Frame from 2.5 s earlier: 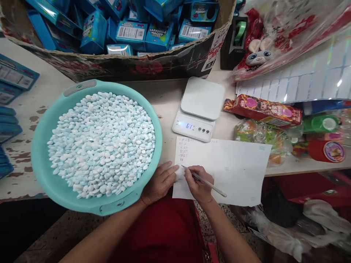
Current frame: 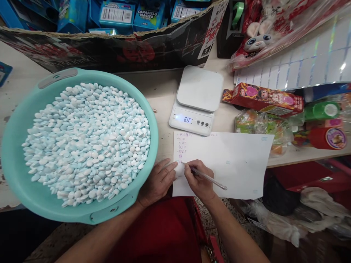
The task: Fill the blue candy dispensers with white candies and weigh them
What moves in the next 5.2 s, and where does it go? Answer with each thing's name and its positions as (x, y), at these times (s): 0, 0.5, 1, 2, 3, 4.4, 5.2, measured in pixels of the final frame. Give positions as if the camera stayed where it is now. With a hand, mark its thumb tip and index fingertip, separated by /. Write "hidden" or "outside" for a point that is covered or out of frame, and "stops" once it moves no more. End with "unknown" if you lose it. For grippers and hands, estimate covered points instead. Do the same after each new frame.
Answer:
slim white pen: (205, 175) (204, 176) (208, 177) (208, 176) (216, 176) (223, 169) (223, 162)
right hand: (189, 165)/(188, 167) (187, 166)/(187, 169) (191, 166)/(190, 169) (191, 164)/(191, 168) (195, 164)/(195, 167) (200, 163)/(200, 164) (204, 155)/(204, 155)

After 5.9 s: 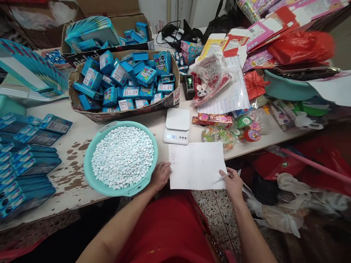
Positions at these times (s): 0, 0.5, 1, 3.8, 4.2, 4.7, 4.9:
white paper sheet with handwritten notes: (197, 166) (231, 186) (273, 186) (265, 59) (264, 64) stops
slim white pen: (233, 175) (286, 224) outside (291, 69) (338, 53) (316, 64) (311, 67)
left hand: (169, 170)/(171, 169) (177, 172)/(177, 174) (222, 154)/(216, 157) (177, 123)/(172, 132) (193, 114)/(185, 120) (236, 97)/(227, 102) (237, 99)/(227, 103)
right hand: (220, 170)/(225, 170) (264, 200)/(271, 202) (323, 213)/(324, 216) (278, 72)/(278, 75) (318, 62)/(299, 68) (263, 89)/(254, 99) (260, 90)/(251, 100)

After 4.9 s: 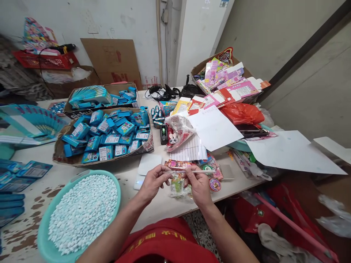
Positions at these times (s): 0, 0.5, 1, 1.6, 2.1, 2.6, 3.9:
slim white pen: (194, 172) (192, 176) (169, 181) (170, 179) (164, 172) (159, 175) (159, 175)
white digital scale: (148, 168) (148, 168) (148, 168) (149, 171) (149, 172) (145, 178) (139, 181)
left hand: (171, 174)/(170, 172) (175, 176)/(174, 180) (158, 181)/(157, 182) (149, 181)/(148, 178) (136, 176)/(137, 171) (137, 168)/(135, 171) (94, 209)/(99, 206)
right hand: (186, 169)/(185, 172) (181, 173)/(180, 178) (174, 192)/(174, 186) (171, 187)/(170, 187) (165, 178)/(165, 174) (155, 177)/(154, 175) (146, 206)/(144, 201)

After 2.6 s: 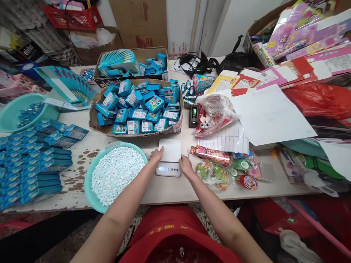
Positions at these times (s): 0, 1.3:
left hand: (163, 146)/(159, 149) (127, 178)/(130, 175)
right hand: (180, 158)/(178, 157) (170, 183)/(167, 178)

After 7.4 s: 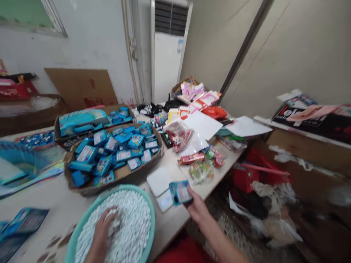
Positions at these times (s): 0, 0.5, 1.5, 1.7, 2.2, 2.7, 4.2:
blue candy dispenser: (180, 192) (166, 211) (133, 228) (132, 227) (132, 223) (133, 223) (141, 224)
handful of white candies: (114, 221) (110, 229) (109, 225) (112, 225) (113, 218) (114, 218) hidden
left hand: (117, 214)/(115, 212) (111, 214)/(110, 218) (107, 207)/(105, 216) (109, 206)/(108, 214) (110, 200)/(110, 208) (111, 200)/(111, 210) (125, 201)/(126, 200)
right hand: (186, 188)/(184, 188) (171, 210)/(170, 203) (134, 237)/(133, 224) (135, 234)/(131, 223) (133, 231)/(132, 219) (134, 230)/(132, 220) (142, 231)/(144, 217)

